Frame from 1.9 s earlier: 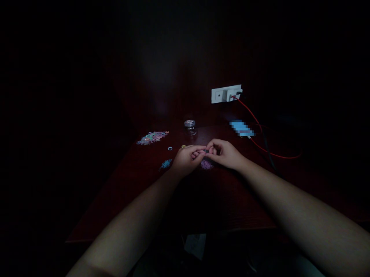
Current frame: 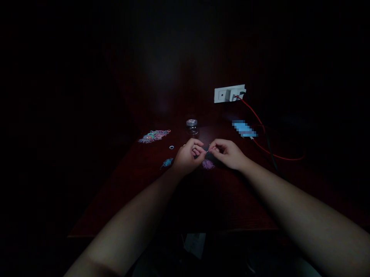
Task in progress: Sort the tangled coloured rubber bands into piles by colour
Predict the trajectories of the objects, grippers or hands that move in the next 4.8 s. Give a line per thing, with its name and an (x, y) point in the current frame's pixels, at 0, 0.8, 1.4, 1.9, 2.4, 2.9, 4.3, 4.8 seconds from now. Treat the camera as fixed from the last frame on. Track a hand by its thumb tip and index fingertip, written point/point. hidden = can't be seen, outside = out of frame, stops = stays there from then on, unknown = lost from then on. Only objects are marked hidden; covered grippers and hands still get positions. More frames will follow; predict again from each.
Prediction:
purple rubber band: (207, 151) (209, 151) (208, 152) (208, 151) (208, 151) (208, 151) (210, 156) (210, 162)
left hand: (205, 154)/(203, 146) (205, 154)/(205, 149) (205, 155)/(205, 151) stops
right hand: (210, 152)/(210, 152) (211, 151)/(211, 152) (211, 152)/(212, 152) (211, 152)/(211, 152) (209, 153)/(210, 153) (211, 155)/(211, 155) (212, 159)/(212, 159) (212, 163)/(213, 163)

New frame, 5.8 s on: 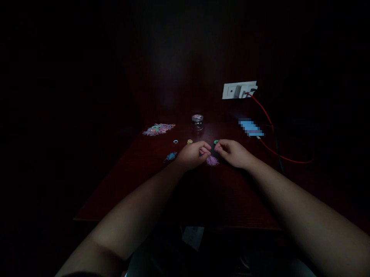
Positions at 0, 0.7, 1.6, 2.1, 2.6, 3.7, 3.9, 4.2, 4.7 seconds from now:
yellow rubber band: hidden hidden (151, 134) (165, 133) (208, 137) (212, 148) stops
pink rubber band: hidden hidden (151, 134) (166, 133) (210, 138) (213, 148) stops
left hand: (209, 155)/(211, 150) (155, 140)/(154, 137) (150, 134)/(151, 133) (165, 135)/(165, 132) (207, 139)/(207, 139) (209, 149)/(211, 147) stops
right hand: (217, 149)/(216, 152) (218, 147)/(215, 149) (223, 139)/(220, 143) (214, 148)/(213, 148) (212, 149)/(212, 144) (214, 149)/(214, 150) stops

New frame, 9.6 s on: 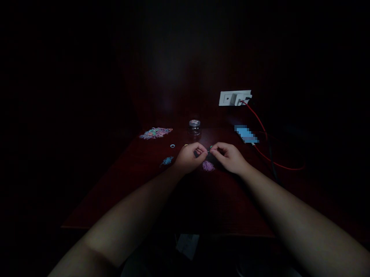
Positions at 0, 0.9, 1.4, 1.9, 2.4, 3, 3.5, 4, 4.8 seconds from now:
right hand: (212, 151)/(211, 154) (211, 151)/(211, 156) (212, 150)/(211, 156) (210, 153)/(210, 153) (210, 156)/(209, 156) (210, 155)/(210, 156) (211, 156)/(211, 156) (207, 164)/(209, 152) (210, 155)/(211, 156)

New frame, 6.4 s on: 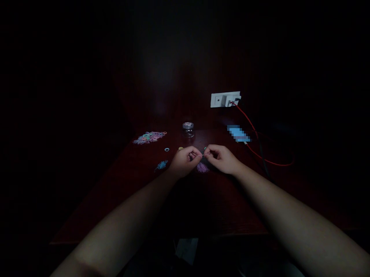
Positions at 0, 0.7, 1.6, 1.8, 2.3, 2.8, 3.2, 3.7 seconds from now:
yellow rubber band: (203, 155) (201, 155) (172, 156) (176, 160) (181, 166) hidden hidden hidden
pink rubber band: (204, 155) (202, 155) (208, 149) (209, 148) (213, 147) (223, 141) hidden hidden
left hand: (202, 156)/(201, 157) (201, 156)/(199, 156) (172, 156)/(172, 157) (174, 161)/(174, 161) (179, 167)/(179, 167) (187, 164)/(179, 159) (183, 162)/(179, 161) (169, 152)/(166, 154)
right hand: (206, 157)/(207, 159) (204, 155)/(204, 158) (208, 150)/(208, 152) (210, 150)/(210, 151) (213, 147)/(213, 148) (224, 140)/(223, 141) (226, 142)/(222, 145) (220, 145)/(217, 149)

